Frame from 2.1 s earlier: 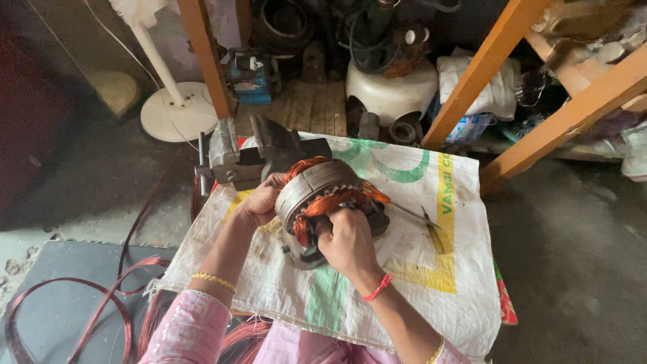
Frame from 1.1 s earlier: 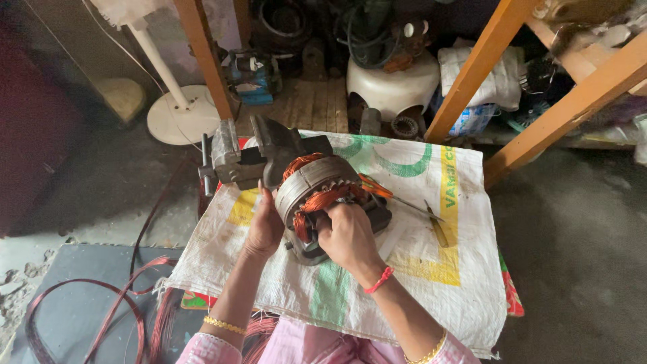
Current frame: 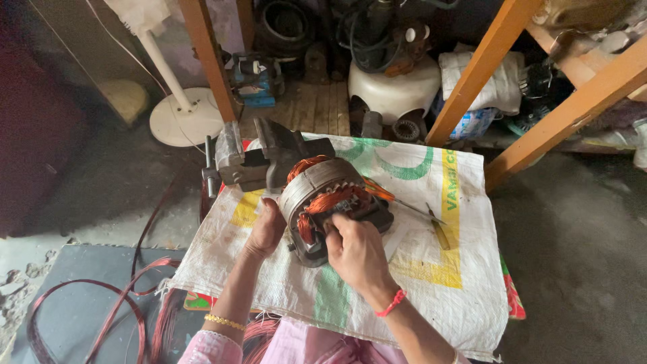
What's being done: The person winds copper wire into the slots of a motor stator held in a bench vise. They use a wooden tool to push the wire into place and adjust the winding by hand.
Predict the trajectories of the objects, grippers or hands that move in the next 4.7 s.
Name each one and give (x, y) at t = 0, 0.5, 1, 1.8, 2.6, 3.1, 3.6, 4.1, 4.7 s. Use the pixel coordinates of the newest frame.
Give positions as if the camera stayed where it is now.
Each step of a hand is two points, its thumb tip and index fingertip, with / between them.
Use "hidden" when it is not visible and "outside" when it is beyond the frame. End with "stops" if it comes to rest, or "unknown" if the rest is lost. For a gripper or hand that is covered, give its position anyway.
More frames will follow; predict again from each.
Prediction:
left hand: (269, 199)/(293, 191) (275, 210)/(286, 205) (276, 215)/(285, 215) (281, 208)/(300, 204) (278, 215)/(296, 203) (276, 206)/(290, 200) (279, 206)/(288, 203) (282, 207)/(292, 204) (297, 208)/(302, 206)
right hand: (332, 227)/(330, 230) (322, 217)/(328, 224) (324, 224)/(324, 225) (325, 220)/(326, 224) (321, 221)/(319, 218) (331, 224)/(329, 223) (335, 216)/(333, 217) (327, 218)/(335, 228) (324, 222)/(327, 222)

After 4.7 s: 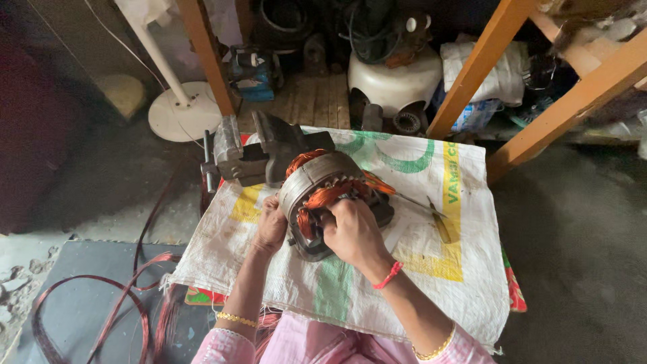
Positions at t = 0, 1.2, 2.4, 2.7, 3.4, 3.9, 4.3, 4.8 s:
left hand: (296, 202)/(302, 200) (296, 202)/(301, 202) (266, 175)/(302, 168) (265, 176)/(300, 170) (270, 174)/(299, 170) (273, 177)/(297, 172) (275, 177)/(299, 183) (272, 177)/(303, 170)
right hand: (324, 215)/(326, 216) (332, 207)/(333, 211) (336, 211)/(330, 209) (337, 209)/(330, 205) (337, 224)/(332, 223) (334, 213)/(337, 224) (328, 224)/(330, 227) (327, 228)/(326, 228)

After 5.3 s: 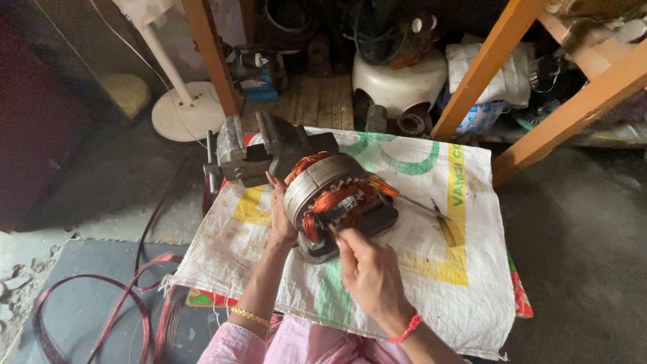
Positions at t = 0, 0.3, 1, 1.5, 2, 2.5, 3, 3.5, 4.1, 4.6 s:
left hand: (274, 181)/(301, 173) (282, 185)/(287, 177) (276, 178)/(306, 175) (273, 182)/(310, 178) (294, 188)/(293, 177) (294, 189)/(294, 180) (286, 187)/(295, 182) (316, 202)/(303, 178) (305, 196)/(286, 171) (298, 188)/(278, 168)
right hand: (341, 239)/(340, 237) (335, 209)/(346, 214) (329, 221)/(327, 209) (334, 235)/(335, 235) (342, 210)/(342, 213) (341, 215)/(340, 217) (337, 218)/(338, 210) (346, 226)/(341, 223) (332, 217)/(336, 225) (331, 222)/(331, 222)

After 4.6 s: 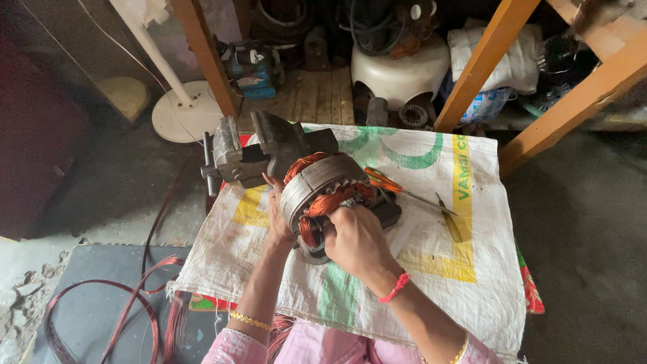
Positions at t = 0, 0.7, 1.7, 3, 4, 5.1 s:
left hand: (295, 190)/(274, 170) (302, 197)/(287, 176) (299, 195)/(285, 171) (278, 181)/(304, 193) (269, 185)/(294, 181) (262, 199)/(297, 181)
right hand: (328, 226)/(328, 226) (345, 237)/(341, 235) (336, 226)/(330, 224) (334, 232)/(334, 228) (333, 218)/(341, 222) (333, 220)/(334, 222)

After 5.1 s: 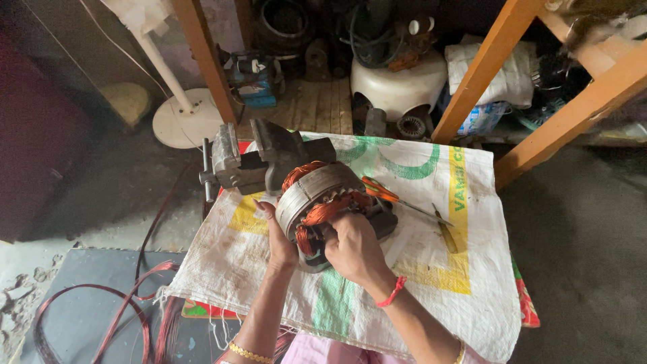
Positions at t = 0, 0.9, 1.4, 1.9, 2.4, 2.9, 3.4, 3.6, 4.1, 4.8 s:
right hand: (329, 228)/(330, 230) (342, 238)/(334, 232) (324, 227)/(320, 222) (323, 231)/(319, 225) (334, 244)/(332, 246) (334, 256)/(331, 252) (340, 235)/(335, 238) (325, 226)/(330, 235) (327, 230)/(321, 229) (332, 252)/(327, 240)

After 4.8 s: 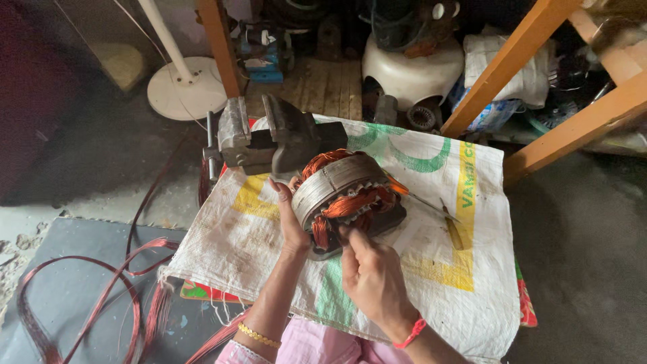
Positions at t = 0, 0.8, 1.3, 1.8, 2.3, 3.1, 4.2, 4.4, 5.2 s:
small yellowish wooden tool: hidden hidden (339, 229) (413, 244) (415, 257) (415, 257) (415, 257) (415, 257) hidden
right hand: (347, 245)/(342, 231) (347, 231)/(343, 231) (345, 246)/(340, 233) (413, 251)/(410, 237) (338, 235)/(347, 226) (337, 239)/(343, 231) (339, 243)/(346, 234) (401, 253)/(415, 238) (338, 226)/(339, 230)

